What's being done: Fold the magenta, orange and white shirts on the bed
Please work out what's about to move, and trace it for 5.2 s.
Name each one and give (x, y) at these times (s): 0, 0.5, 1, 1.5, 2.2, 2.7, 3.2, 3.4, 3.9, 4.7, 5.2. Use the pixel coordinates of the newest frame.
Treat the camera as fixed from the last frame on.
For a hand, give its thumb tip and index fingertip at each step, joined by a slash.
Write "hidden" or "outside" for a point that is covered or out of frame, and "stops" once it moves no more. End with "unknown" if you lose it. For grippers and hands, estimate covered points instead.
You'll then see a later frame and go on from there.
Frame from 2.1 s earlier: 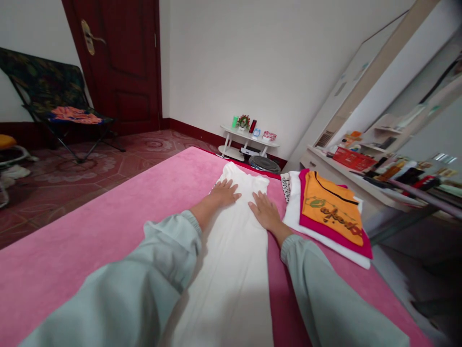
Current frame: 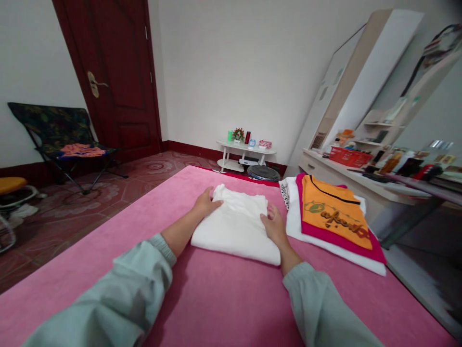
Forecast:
white shirt: (238, 225) (238, 226) (238, 221) (236, 222) (239, 218) (237, 219) (239, 274) (236, 268) (237, 273) (237, 260) (236, 262)
left hand: (224, 199)/(217, 186) (221, 207)/(219, 196) (243, 222)/(239, 209) (240, 223)/(237, 210) (231, 242)/(229, 223) (211, 256)/(218, 258) unknown
right hand: (259, 210)/(265, 198) (260, 214)/(261, 204) (232, 217)/(243, 207) (231, 223)/(243, 212) (239, 261)/(244, 231) (267, 267)/(253, 252) (252, 307)/(243, 260) (239, 243)/(241, 224) (252, 220)/(260, 210) (269, 237)/(278, 225) (273, 238)/(271, 229)

